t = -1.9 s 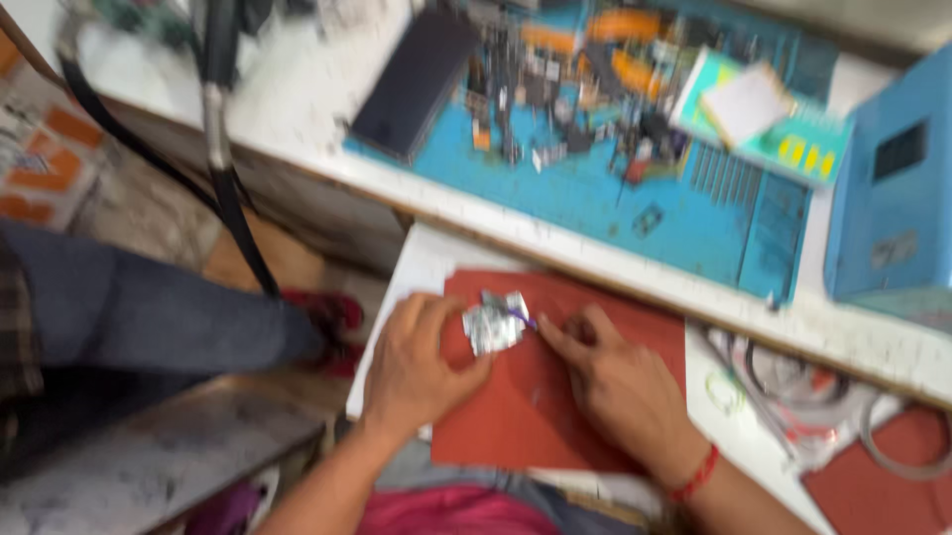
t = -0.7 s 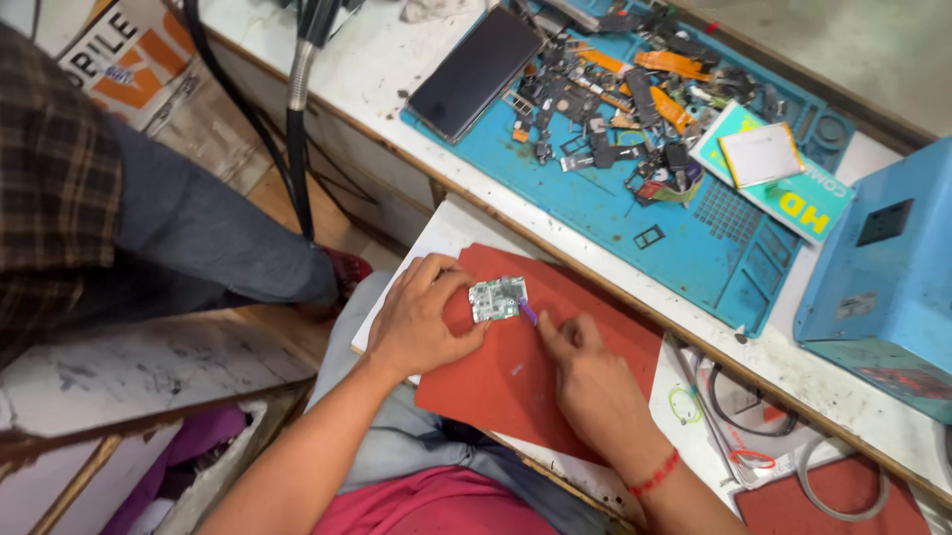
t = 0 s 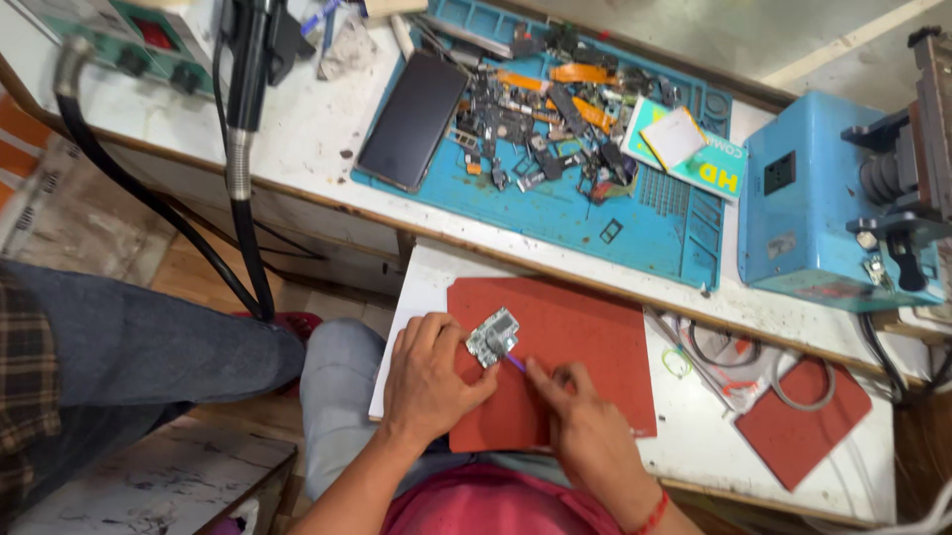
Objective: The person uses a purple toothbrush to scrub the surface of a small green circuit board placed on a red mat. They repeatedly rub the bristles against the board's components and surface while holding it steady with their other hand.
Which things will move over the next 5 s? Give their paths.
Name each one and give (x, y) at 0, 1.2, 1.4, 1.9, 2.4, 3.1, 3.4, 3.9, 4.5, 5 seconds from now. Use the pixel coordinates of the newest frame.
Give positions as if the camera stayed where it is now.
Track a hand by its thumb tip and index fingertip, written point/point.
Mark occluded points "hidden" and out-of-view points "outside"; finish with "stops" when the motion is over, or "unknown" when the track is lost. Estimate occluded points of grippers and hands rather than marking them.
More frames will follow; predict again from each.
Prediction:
purple toothbrush: (515, 361) (532, 329) (525, 346) (513, 341) (531, 337) (549, 330) (522, 342) (524, 349) (507, 349) (509, 344)
left hand: (491, 367)/(466, 340) (491, 372)/(470, 342) (494, 369)/(471, 343) (510, 372)/(485, 333) outside outside/(667, 491) (502, 378)/(482, 335) (493, 377)/(470, 343) stops
right hand: (557, 408)/(527, 355) (563, 376)/(540, 330) (568, 397)/(537, 344) (546, 385)/(526, 348) (550, 369)/(539, 341) (558, 365)/(550, 332) (568, 388)/(531, 347) (573, 397)/(536, 348) (556, 392)/(514, 352) (550, 390)/(516, 348)

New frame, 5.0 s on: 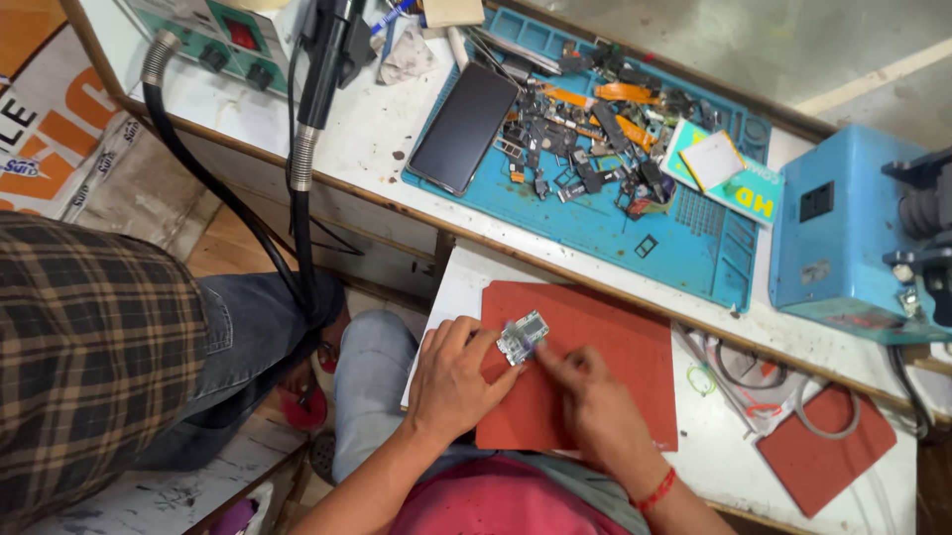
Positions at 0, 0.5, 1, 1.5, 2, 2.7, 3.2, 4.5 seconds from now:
left hand: (517, 370)/(496, 335) (516, 371)/(496, 338) (517, 372)/(497, 331) (516, 372)/(498, 329) (518, 377)/(503, 328) (515, 375)/(502, 328) (515, 371)/(504, 326) (517, 372)/(504, 317)
right hand: (572, 391)/(540, 348) (578, 388)/(554, 347) (575, 385)/(551, 347) (582, 394)/(550, 350) (585, 407)/(554, 361) (554, 403)/(527, 360) (571, 402)/(533, 355) (569, 405)/(533, 355)

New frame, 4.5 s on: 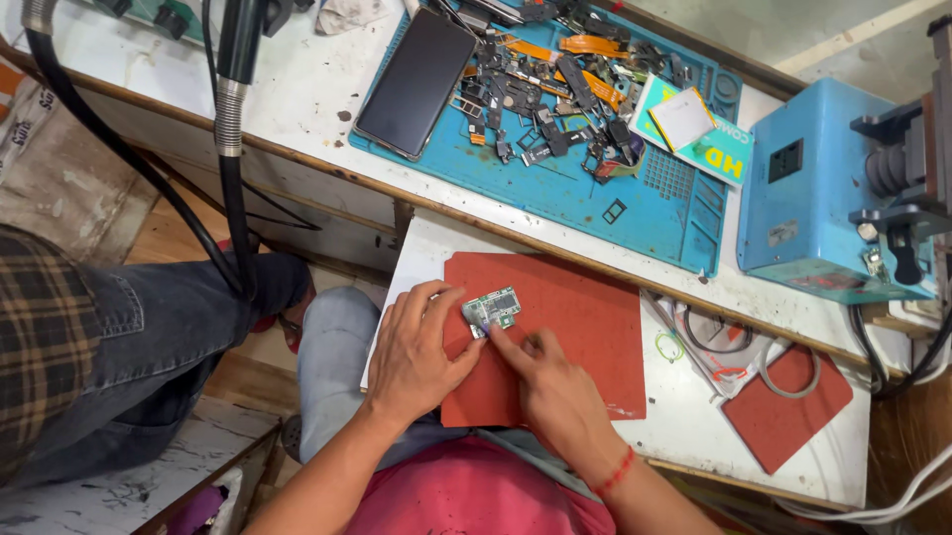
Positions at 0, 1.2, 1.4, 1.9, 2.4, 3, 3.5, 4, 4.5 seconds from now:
purple toothbrush: (486, 325) (494, 324) (489, 321) (492, 330) (502, 338) (508, 300) (503, 306) (502, 305) (487, 330)
left hand: (478, 345)/(462, 289) (480, 337)/(466, 295) (479, 336)/(464, 292) (480, 343)/(461, 292) (479, 343)/(457, 291) (477, 339)/(458, 303) (474, 340)/(453, 299) (477, 342)/(457, 304) (479, 351)/(452, 318)
right hand: (533, 375)/(496, 327) (533, 369)/(501, 327) (529, 370)/(498, 323) (532, 371)/(498, 330) (545, 380)/(508, 334) (538, 348)/(511, 305) (535, 346)/(510, 307) (536, 347)/(510, 305) (521, 381)/(492, 333)

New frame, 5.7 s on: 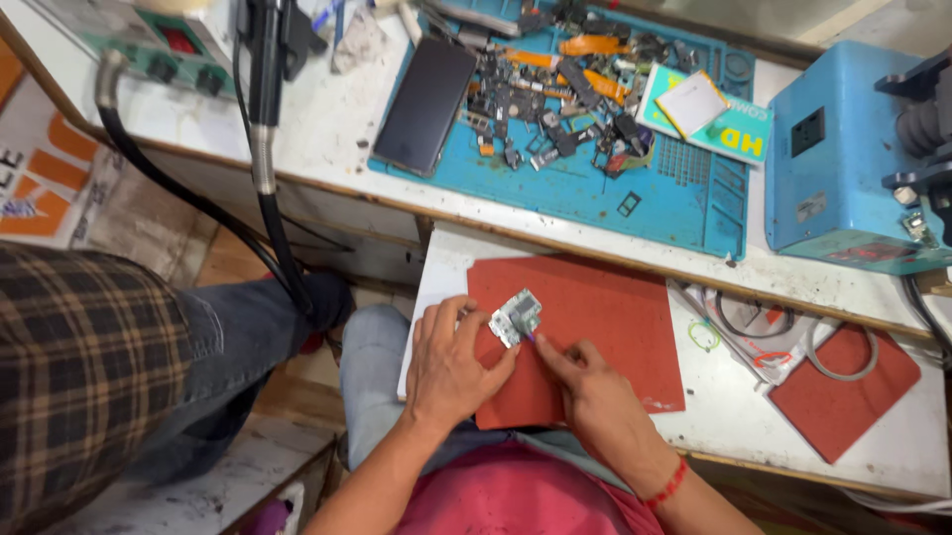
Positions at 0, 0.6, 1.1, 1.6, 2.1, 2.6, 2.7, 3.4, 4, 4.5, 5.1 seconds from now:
purple toothbrush: (531, 334) (530, 311) (518, 324) (507, 339) (525, 355) (543, 309) (540, 311) (548, 302) (549, 314) (549, 310) (523, 341)
left hand: (511, 352)/(486, 321) (501, 347)/(485, 301) (499, 350)/(483, 307) (506, 362)/(496, 306) (514, 362)/(494, 316) (508, 354)/(494, 309) stops
right hand: (568, 382)/(537, 336) (566, 347)/(540, 313) (560, 374)/(526, 322) (549, 393)/(515, 344) (566, 397)/(534, 352) (573, 351)/(554, 313) (570, 351)/(546, 315) (579, 346)/(558, 305) (583, 357)/(556, 316) (580, 346)/(557, 310) (560, 385)/(533, 342)

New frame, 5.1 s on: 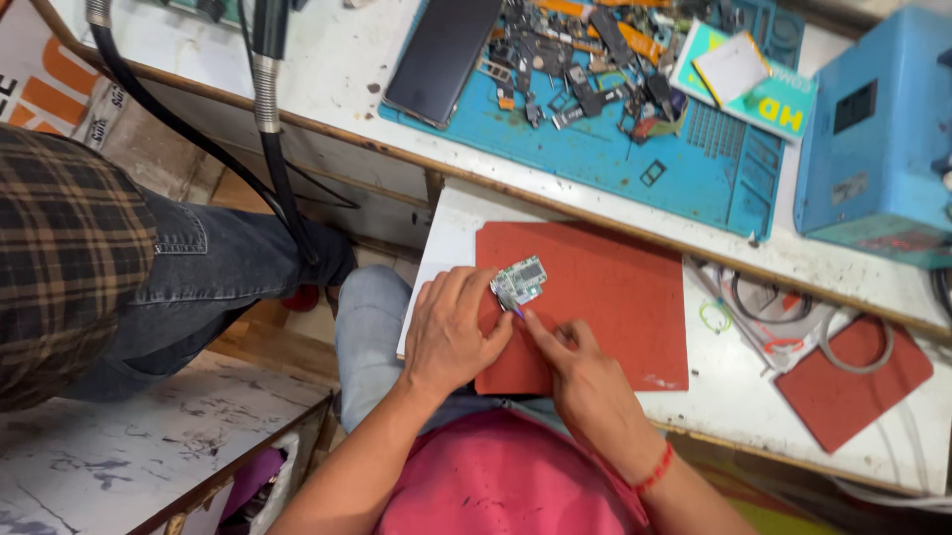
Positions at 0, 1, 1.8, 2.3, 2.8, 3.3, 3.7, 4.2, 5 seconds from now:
purple toothbrush: (519, 311) (551, 285) (523, 300) (538, 303) (526, 309) (542, 299) (548, 298) (515, 312) (528, 302)
right hand: (554, 358)/(530, 311) (584, 331)/(560, 285) (566, 342)/(533, 302) (585, 352)/(550, 302) (566, 356)/(533, 312) (581, 349)/(552, 300) (592, 343)/(559, 299) (563, 352)/(523, 313) (574, 340)/(533, 302)

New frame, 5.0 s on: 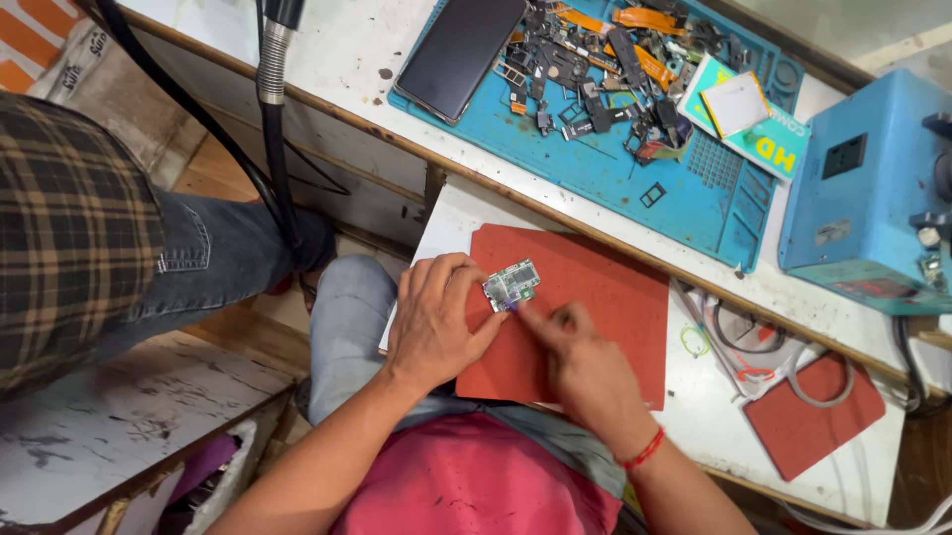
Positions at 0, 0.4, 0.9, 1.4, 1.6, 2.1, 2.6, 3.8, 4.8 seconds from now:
purple toothbrush: (515, 303) (495, 285) (527, 310) (518, 303) (508, 303) (523, 298) (527, 296) (520, 330) (517, 307)
right hand: (556, 345)/(520, 304) (539, 336)/(508, 293) (562, 347)/(532, 301) (556, 345)/(527, 298) (543, 347)/(519, 304) (558, 342)/(533, 295) (558, 337)/(538, 294) (559, 382)/(528, 328) (551, 345)/(526, 300)

